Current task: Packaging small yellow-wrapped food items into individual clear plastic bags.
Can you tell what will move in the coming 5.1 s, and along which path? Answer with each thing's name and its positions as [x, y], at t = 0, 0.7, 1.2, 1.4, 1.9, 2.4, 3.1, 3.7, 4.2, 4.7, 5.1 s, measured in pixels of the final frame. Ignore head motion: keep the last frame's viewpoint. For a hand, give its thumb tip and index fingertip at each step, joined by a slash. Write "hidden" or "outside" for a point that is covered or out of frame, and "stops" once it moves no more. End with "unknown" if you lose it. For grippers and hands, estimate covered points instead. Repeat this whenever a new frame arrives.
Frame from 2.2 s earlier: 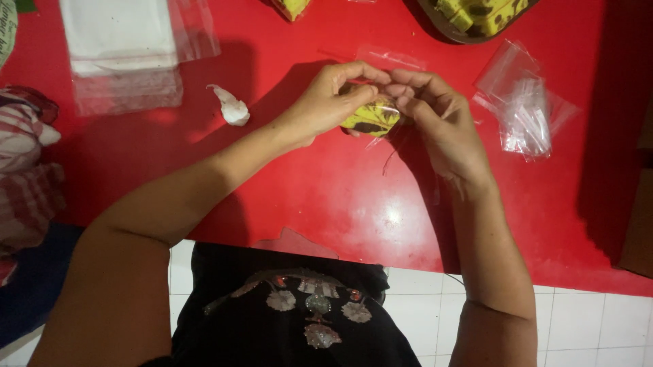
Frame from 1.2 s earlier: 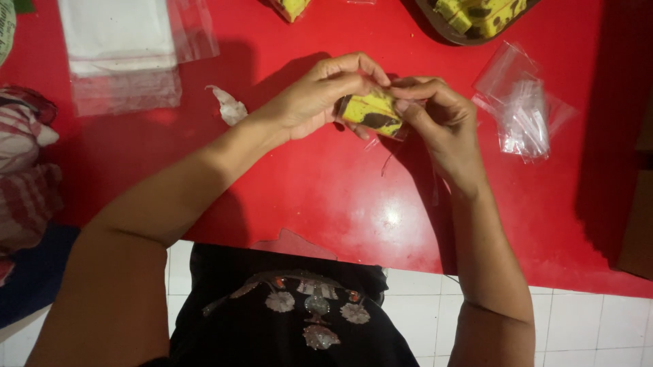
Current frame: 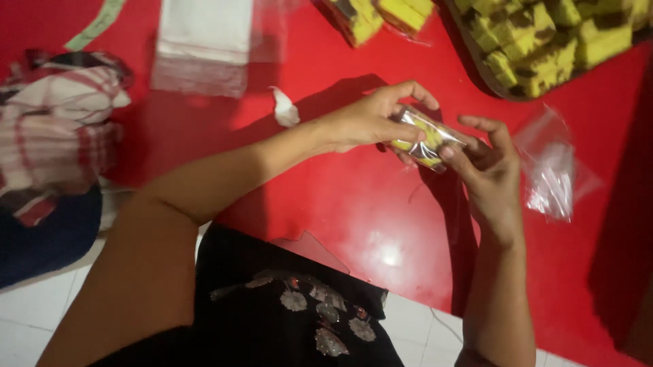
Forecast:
yellow marbled cake in clear bag: [425, 139] [311, 24] [315, 28] [332, 28] [324, 30] stops
clear plastic bag: hidden hidden [563, 163] [555, 165] [567, 173] [561, 139] [510, 144] [476, 142] [495, 131] stops
left hand: [421, 138]/[434, 104] [309, 18]/[319, 0] [320, 23]/outside [345, 32]/outside [427, 112]/[437, 102] [468, 153]/[474, 139] [483, 145]/[489, 145] [470, 144]/[463, 132] [466, 125]/[466, 116] [464, 134]/[468, 122] [464, 132]/[473, 121]
right hand: [445, 150]/[467, 119] [443, 142]/[459, 145] [525, 141]/[540, 126] [546, 166]/[578, 156] [612, 169]/[620, 165] [559, 130]/[560, 129] [529, 145]/[538, 143] [493, 142]/[502, 144] [520, 137]/[524, 140] stops

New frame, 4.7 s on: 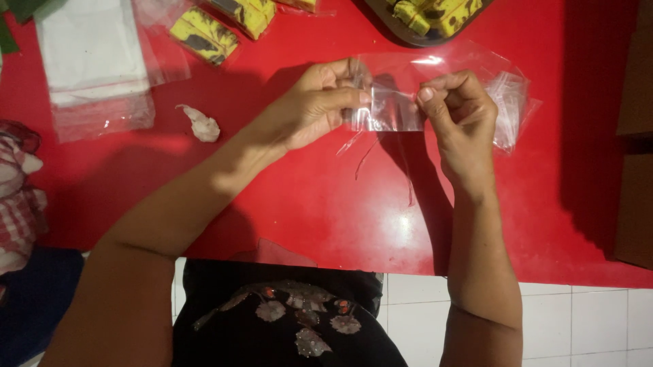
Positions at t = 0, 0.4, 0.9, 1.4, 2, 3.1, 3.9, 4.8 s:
clear plastic bag: [391, 95] [390, 92] [388, 96] [396, 87] [401, 96] [386, 108] [392, 108] [380, 85]
left hand: [370, 101]/[371, 87] [368, 99]/[375, 85] [341, 61]/[363, 75] [373, 94]/[385, 64] [380, 112]/[395, 91] [381, 95]/[375, 102] [383, 111]/[377, 121] [373, 110]/[372, 118]
right hand: [422, 89]/[430, 93] [425, 89]/[432, 92] [407, 109]/[401, 113] [394, 101]/[414, 91] [412, 83]/[413, 88] [415, 92]/[415, 96] [414, 91]/[425, 86] [399, 96]/[402, 99]

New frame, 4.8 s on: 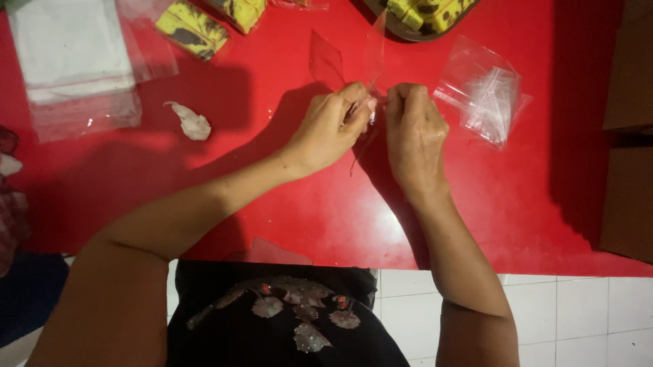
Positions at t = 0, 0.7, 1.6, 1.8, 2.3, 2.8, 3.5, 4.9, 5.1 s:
clear plastic bag: [375, 82] [372, 82] [366, 85] [366, 85] [364, 83] [373, 77] [362, 95] [377, 49] [363, 55]
left hand: [368, 107]/[367, 115] [367, 105]/[371, 111] [369, 106]/[362, 117] [369, 105]/[359, 117] [372, 102]/[369, 119] [373, 101]/[370, 118] [375, 106]/[362, 136] [320, 27]/[360, 6] [334, 38]/[363, 18]
right hand: [394, 93]/[397, 96] [386, 97]/[382, 106] [380, 100]/[370, 115] [376, 100]/[367, 117] [382, 99]/[372, 118] [379, 98]/[369, 117] [400, 90]/[392, 89] [446, 69]/[433, 73] [425, 81]/[429, 64]

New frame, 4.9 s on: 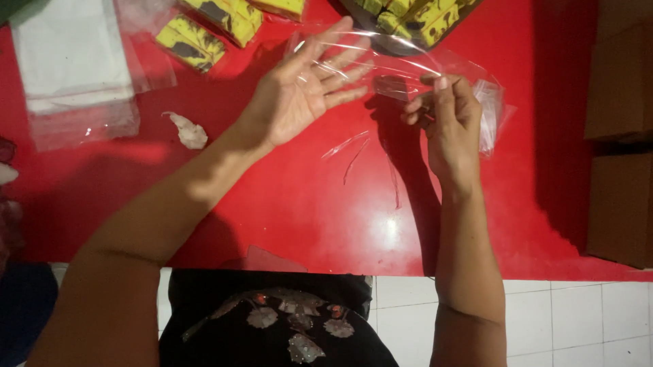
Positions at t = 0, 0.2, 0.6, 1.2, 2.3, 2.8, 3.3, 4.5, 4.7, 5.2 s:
clear plastic bag: [367, 63] [354, 69] [354, 77] [353, 111] [340, 80] [341, 80] [336, 80] [334, 74] [332, 72] [341, 71]
left hand: [313, 43]/[351, 24] [326, 54]/[354, 34] [318, 44]/[365, 37] [345, 93]/[367, 114] [331, 57]/[357, 50] [332, 56]/[364, 54] [324, 57]/[358, 51] [314, 39]/[348, 56] [326, 56]/[346, 65] [341, 70]/[353, 68]
right hand: [433, 82]/[421, 86] [414, 94]/[417, 78] [413, 102]/[420, 78] [372, 133]/[374, 111] outside unknown

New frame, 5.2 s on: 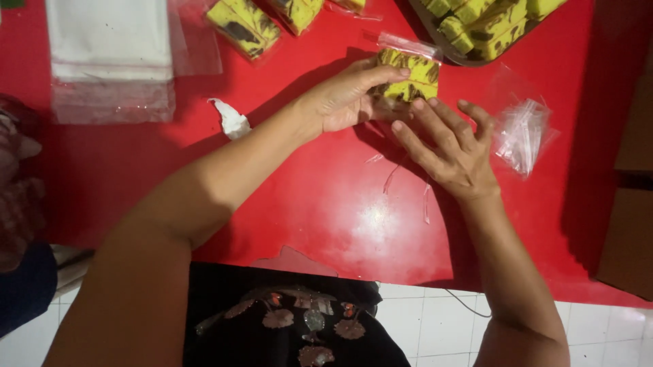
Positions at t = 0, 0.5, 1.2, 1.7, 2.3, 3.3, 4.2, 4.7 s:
clear plastic bag: [407, 79] [417, 76] [412, 85] [419, 81] [413, 74] [418, 86] [420, 90] [419, 92]
yellow marbled cake slice: [407, 77] [414, 84] [412, 92] [419, 87] [414, 78] [414, 92] [417, 96] [416, 100]
left hand: [410, 78]/[418, 76] [401, 58]/[417, 55] [394, 48]/[418, 66] [388, 54]/[408, 70] [412, 84]/[419, 70] [411, 74]/[428, 75] [418, 103]/[428, 86] [419, 105]/[437, 82]
right hand: [403, 129]/[399, 121] [429, 93]/[435, 84] [399, 126]/[435, 60] [414, 109]/[451, 63] [405, 135]/[453, 77] [432, 98]/[438, 95] [444, 102]/[446, 99] [443, 91]/[456, 93]

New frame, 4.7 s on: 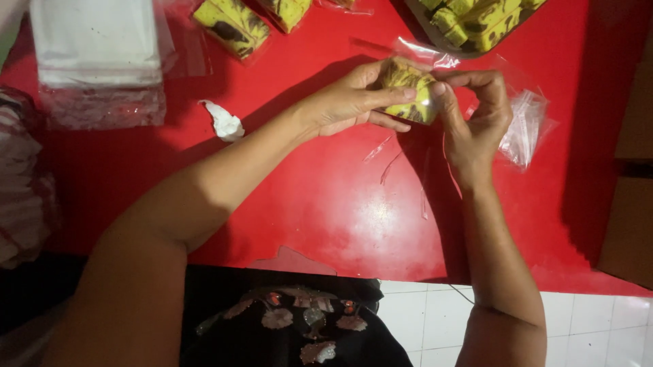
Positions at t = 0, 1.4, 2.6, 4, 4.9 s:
clear plastic bag: [413, 84] [410, 104] [406, 108] [401, 105] [402, 93]
yellow marbled cake slice: [410, 92] [404, 114] [401, 115] [398, 112] [397, 101]
left hand: [413, 97]/[431, 73] [419, 103]/[411, 98] [419, 100]/[432, 58] [414, 94]/[415, 64] [406, 67]/[412, 59]
right hand: [437, 82]/[450, 83] [422, 90]/[415, 58] [448, 39]/[448, 65] [445, 48]/[451, 51] [479, 93]/[481, 87]

